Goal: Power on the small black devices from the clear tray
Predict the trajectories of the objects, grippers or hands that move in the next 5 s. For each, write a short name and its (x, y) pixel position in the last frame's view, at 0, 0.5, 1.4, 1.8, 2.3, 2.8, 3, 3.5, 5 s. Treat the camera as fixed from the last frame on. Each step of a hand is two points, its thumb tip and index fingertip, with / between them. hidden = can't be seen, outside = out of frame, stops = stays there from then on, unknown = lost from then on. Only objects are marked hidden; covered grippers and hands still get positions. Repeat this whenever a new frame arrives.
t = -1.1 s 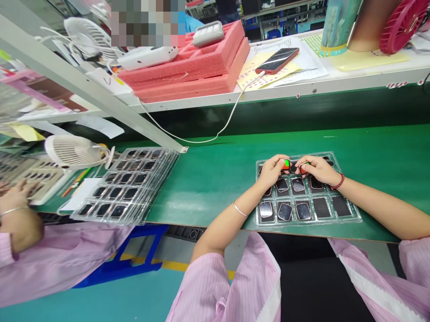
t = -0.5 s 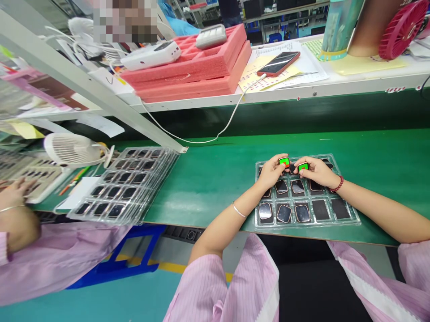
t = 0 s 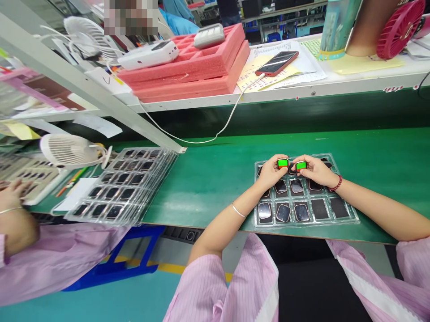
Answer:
small black smartwatch: (283, 163) (282, 164) (283, 164) (283, 163) (283, 164) (283, 155) (280, 155) (285, 160) (286, 165)
small black smartwatch: (301, 165) (300, 166) (301, 169) (300, 165) (300, 166) (302, 154) (311, 148) (303, 161) (303, 166)
left hand: (287, 170)/(288, 159) (286, 169)/(287, 159) (283, 169)/(289, 156) (285, 170)/(288, 156) (284, 172)/(288, 157) (285, 158)/(287, 153) (273, 150)/(290, 157) (289, 171)/(287, 153) (287, 171)/(291, 159)
right hand: (299, 173)/(293, 164) (300, 172)/(292, 165) (298, 174)/(295, 168) (302, 173)/(292, 162) (300, 174)/(291, 162) (307, 153)/(297, 153) (315, 141)/(300, 154) (299, 170)/(297, 156) (299, 173)/(295, 163)

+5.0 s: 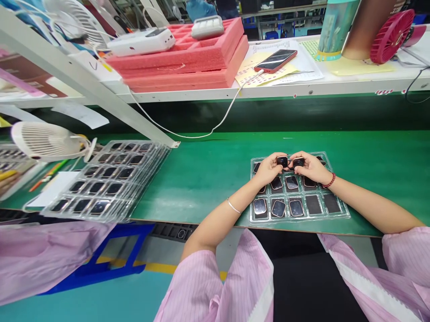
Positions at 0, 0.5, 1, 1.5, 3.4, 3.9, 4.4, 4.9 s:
small black smartwatch: (282, 162) (281, 163) (282, 162) (283, 161) (276, 156) (281, 160) (276, 159) (265, 156)
small black smartwatch: (298, 163) (299, 163) (300, 163) (300, 163) (302, 153) (298, 158) (382, 163) (355, 150)
left hand: (283, 168)/(287, 156) (286, 166)/(287, 159) (283, 167)/(287, 157) (281, 171)/(285, 154) (283, 158)/(281, 152) (283, 164)/(285, 156) unknown
right hand: (294, 170)/(291, 160) (294, 167)/(291, 161) (295, 170)/(291, 162) (296, 171)/(291, 160) (314, 152)/(294, 142) (297, 161)/(291, 154) (360, 175)/(328, 162) (334, 159)/(313, 138)

